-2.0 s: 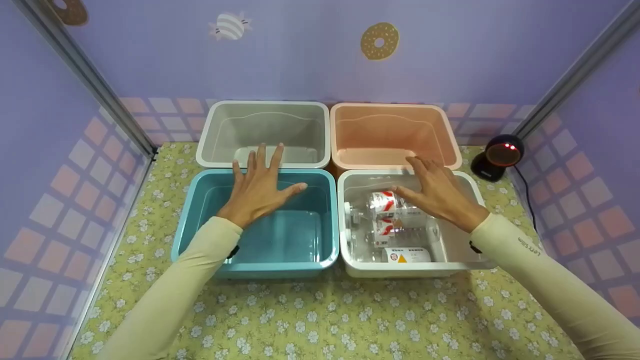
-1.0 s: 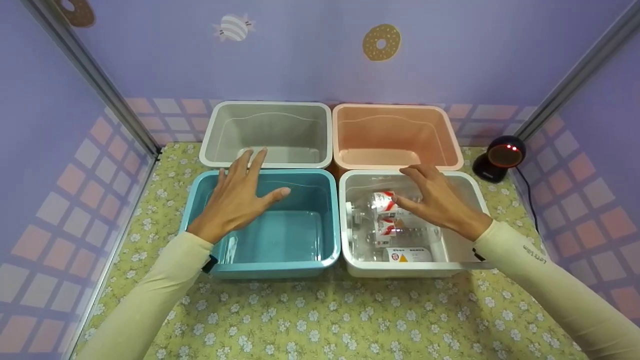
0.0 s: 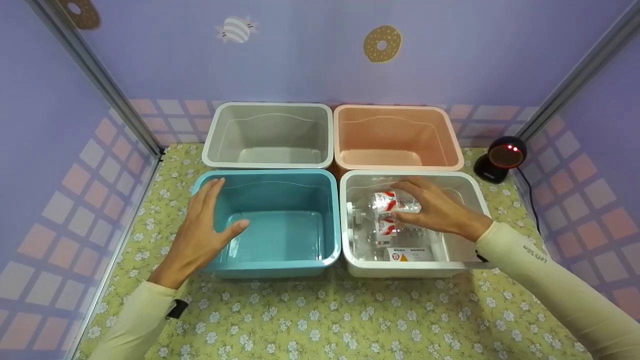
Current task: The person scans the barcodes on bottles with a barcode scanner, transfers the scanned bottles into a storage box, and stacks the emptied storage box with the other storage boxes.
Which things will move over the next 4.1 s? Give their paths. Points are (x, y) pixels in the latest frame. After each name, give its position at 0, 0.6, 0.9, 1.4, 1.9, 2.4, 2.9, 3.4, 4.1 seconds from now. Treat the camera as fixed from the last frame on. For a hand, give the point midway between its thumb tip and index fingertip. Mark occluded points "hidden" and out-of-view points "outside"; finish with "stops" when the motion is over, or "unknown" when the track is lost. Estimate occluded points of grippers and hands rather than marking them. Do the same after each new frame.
left hand: (232, 196) (209, 214) (205, 221) (202, 227) (195, 231) (196, 238) stops
right hand: (388, 197) (388, 200) (389, 200) (390, 200) (387, 198) (386, 198) (386, 201) (387, 204) (401, 205)

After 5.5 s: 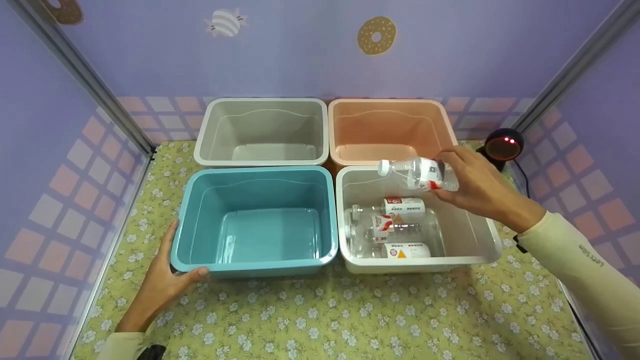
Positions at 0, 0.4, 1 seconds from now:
clear plastic water bottle with red and white label: (422, 173) (434, 168) (454, 159)
right hand: (431, 173) (443, 169) (460, 159)

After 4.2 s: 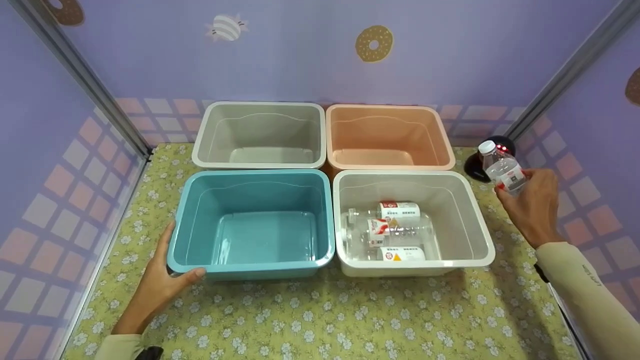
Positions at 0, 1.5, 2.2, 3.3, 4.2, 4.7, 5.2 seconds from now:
clear plastic water bottle with red and white label: (504, 170) (499, 169) (500, 164) (488, 149) (469, 147) (457, 148) (447, 148)
right hand: (507, 177) (500, 178) (503, 172) (493, 155) (474, 152) (464, 153) (454, 151)

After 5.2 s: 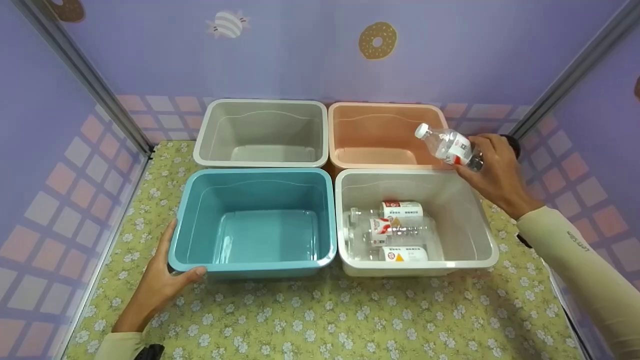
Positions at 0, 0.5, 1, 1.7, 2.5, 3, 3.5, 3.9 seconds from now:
clear plastic water bottle with red and white label: (451, 147) (438, 145) (425, 145) (411, 143) (399, 146) (392, 147) (390, 148) (387, 148)
right hand: (458, 151) (447, 148) (435, 146) (418, 144) (404, 144) (399, 147) (396, 145) (392, 146)

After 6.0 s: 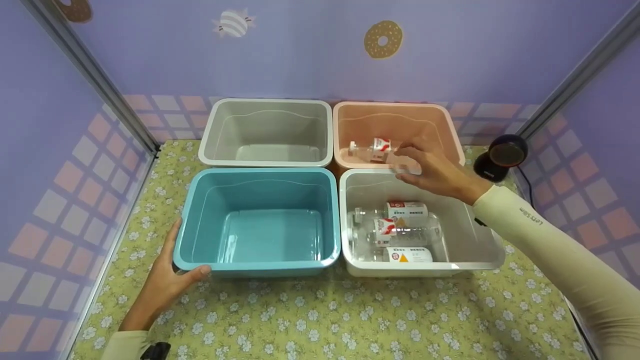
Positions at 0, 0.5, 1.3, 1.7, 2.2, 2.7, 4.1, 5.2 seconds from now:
clear plastic water bottle with red and white label: (392, 231) (392, 231) (392, 231) (392, 231) (392, 231) (391, 232) (392, 231) (398, 215)
right hand: (392, 162) (388, 182) (386, 207) (385, 216) (385, 225) (385, 227) (387, 230) (396, 211)

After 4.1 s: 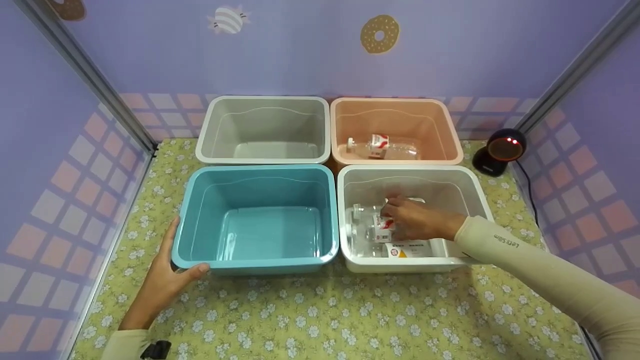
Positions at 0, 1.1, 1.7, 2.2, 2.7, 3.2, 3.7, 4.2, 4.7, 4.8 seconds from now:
clear plastic water bottle with red and white label: (390, 227) (396, 211) (405, 194) (416, 181) (427, 172) (439, 163) (450, 158) (461, 153) (475, 148) (478, 148)
right hand: (386, 226) (394, 207) (410, 193) (423, 183) (433, 173) (444, 165) (456, 160) (467, 157) (481, 154) (483, 154)

